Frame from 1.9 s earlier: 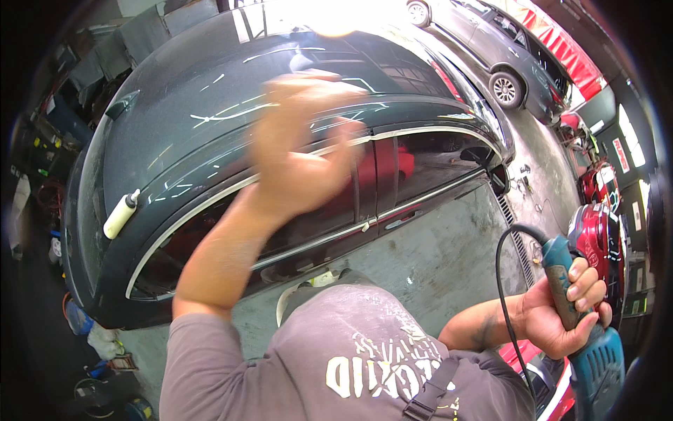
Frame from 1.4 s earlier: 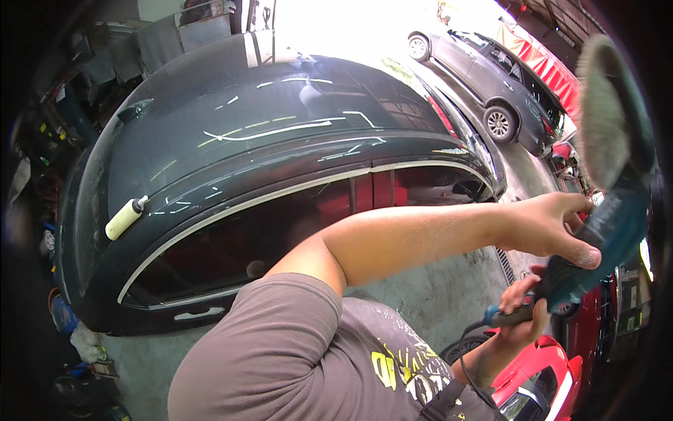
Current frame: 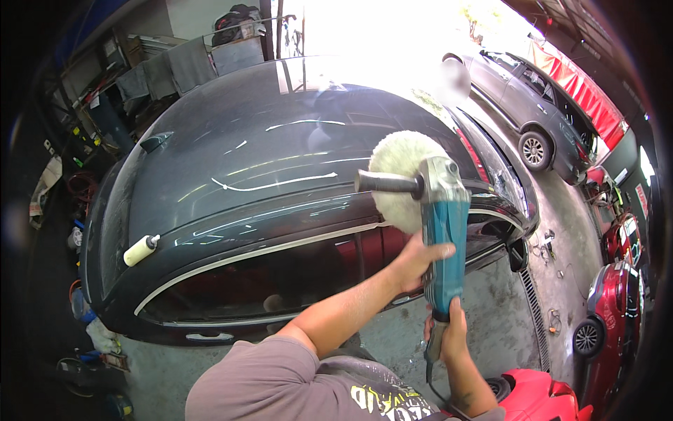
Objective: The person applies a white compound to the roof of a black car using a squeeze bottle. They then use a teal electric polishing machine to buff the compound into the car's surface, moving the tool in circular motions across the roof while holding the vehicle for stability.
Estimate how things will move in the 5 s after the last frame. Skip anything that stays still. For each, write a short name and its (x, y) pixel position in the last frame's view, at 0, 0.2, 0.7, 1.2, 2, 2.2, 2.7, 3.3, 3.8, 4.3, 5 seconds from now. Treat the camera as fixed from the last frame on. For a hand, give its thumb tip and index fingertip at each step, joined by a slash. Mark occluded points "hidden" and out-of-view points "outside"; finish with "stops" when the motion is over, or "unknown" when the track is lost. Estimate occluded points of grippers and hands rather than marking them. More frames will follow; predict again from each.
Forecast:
teal electric polisher with wool pad: (445, 221) (425, 166) (375, 123) (310, 116) (277, 133) (301, 129) (353, 125) (346, 119) (363, 124) (405, 129) (323, 132)
left hand: (453, 248)/(454, 230) (437, 182)/(439, 176) (386, 119)/(390, 124) (320, 109)/(329, 112) (272, 129)/(288, 123) (299, 127)/(314, 123) (337, 159)/(341, 165) (198, 235)/(184, 223) (204, 232)/(189, 222) (205, 232)/(194, 225) (211, 234)/(197, 225)
right hand: (459, 296)/(430, 309) (458, 223)/(429, 252) (403, 149)/(388, 178) (344, 135)/(342, 166) (312, 192)/(308, 154) (332, 194)/(331, 156) (378, 191)/(382, 155) (369, 175)/(366, 144) (377, 174)/(383, 144) (412, 171)/(427, 148) (364, 187)/(366, 154)

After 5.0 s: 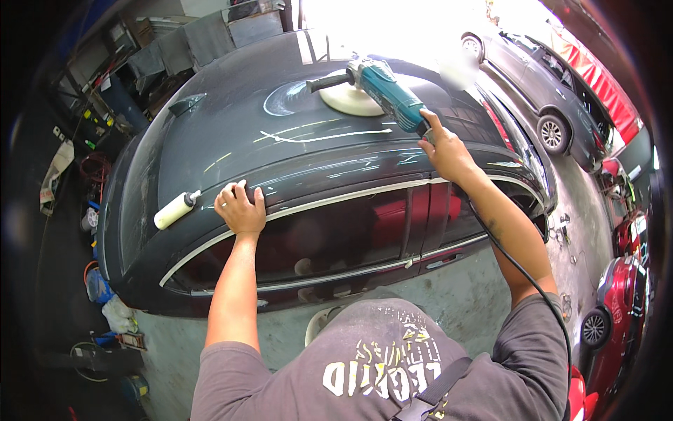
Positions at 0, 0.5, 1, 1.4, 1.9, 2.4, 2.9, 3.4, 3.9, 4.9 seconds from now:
teal electric polisher with wool pad: (384, 89) (349, 96) (321, 101) (310, 87) (371, 76) (355, 60) (286, 62) (325, 57) (356, 53) (300, 52)
right hand: (423, 143)/(424, 112) (399, 150)/(395, 116) (375, 152)/(368, 118) (356, 130)/(351, 99) (404, 117)/(407, 88) (379, 92)/(383, 67) (319, 90)/(316, 66) (355, 89)/(354, 64) (380, 80)/(384, 57) (339, 74)/(333, 54)

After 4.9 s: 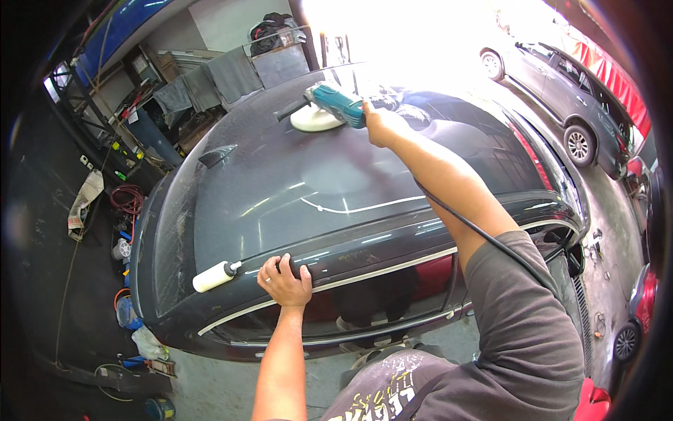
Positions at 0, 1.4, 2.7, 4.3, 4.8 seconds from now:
teal electric polisher with wool pad: (334, 103) (375, 120) (495, 146) (442, 140) (373, 149)
right hand: (378, 128)/(370, 104) (436, 156)/(419, 117) (528, 206)/(531, 164) (477, 193)/(480, 151) (389, 207)/(396, 166)

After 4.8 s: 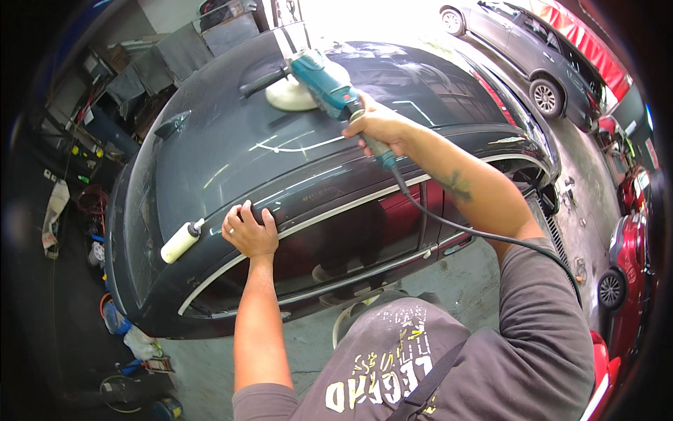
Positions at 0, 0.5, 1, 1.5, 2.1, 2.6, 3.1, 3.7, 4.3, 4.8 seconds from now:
teal electric polisher with wool pad: (323, 83) (344, 97) (382, 90) (310, 101) (381, 87) (349, 97) (312, 114) (361, 113) (426, 102) (373, 104)
left hand: (263, 211)/(247, 203) (260, 211)/(245, 202) (274, 183)/(257, 182) (298, 95)/(327, 103) (383, 91)/(387, 99) (350, 105)/(362, 112) (307, 123)/(326, 123) (360, 124)/(371, 125) (425, 111)/(429, 119) (375, 111)/(382, 117)
right hand: (344, 136)/(348, 99) (358, 164)/(372, 115) (384, 153)/(402, 112) (325, 167)/(343, 115) (396, 122)/(389, 140) (365, 137)/(361, 152) (319, 171)/(337, 154) (360, 184)/(377, 158) (413, 164)/(418, 149) (374, 175)/(377, 149)

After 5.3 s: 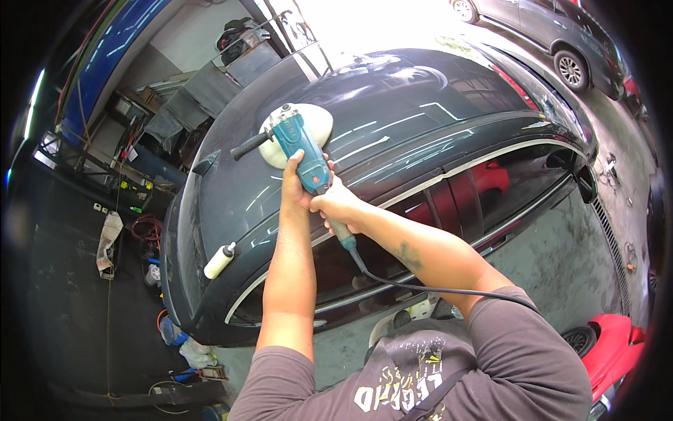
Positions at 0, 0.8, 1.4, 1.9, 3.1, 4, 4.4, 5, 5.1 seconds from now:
teal electric polisher with wool pad: (299, 143) (416, 86) (394, 86) (313, 111) (451, 68) (332, 109) (383, 91) (405, 85) (390, 92)
left hand: (299, 151)/(317, 148) (426, 86)/(432, 88) (413, 119)/(418, 124) (274, 218)/(267, 218) (283, 220)/(276, 220) stops
right hand: (313, 206)/(324, 181) (451, 144)/(452, 109) (437, 128)/(432, 98) (364, 137)/(351, 110) (473, 104)/(484, 71) (394, 135)/(376, 96) (436, 121)/(421, 81) (455, 120)/(446, 78) (444, 126)/(433, 84)

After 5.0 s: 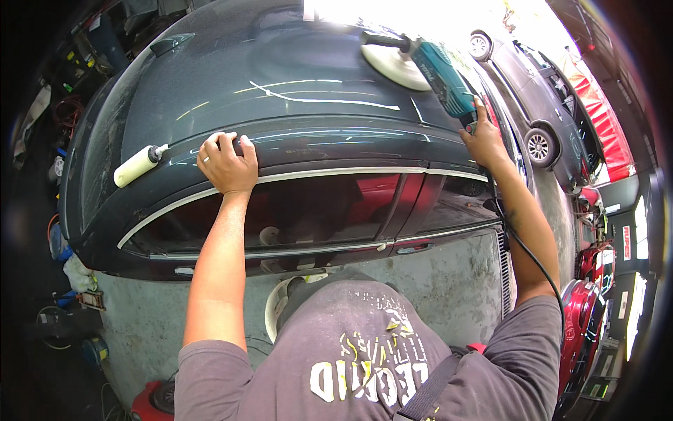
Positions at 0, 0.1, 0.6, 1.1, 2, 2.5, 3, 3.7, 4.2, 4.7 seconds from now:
teal electric polisher with wool pad: (440, 77) (426, 73) (371, 59) (392, 61) (433, 77) (456, 81) (383, 38) (373, 30) (446, 54) (372, 17)
right hand: (464, 132)/(478, 97) (455, 131)/(467, 94) (418, 123)/(423, 78) (434, 127)/(441, 84) (462, 141)/(474, 103) (475, 139)/(492, 105) (420, 86)/(426, 50) (413, 78)/(417, 41) (461, 96)/(476, 72) (401, 53)/(408, 26)

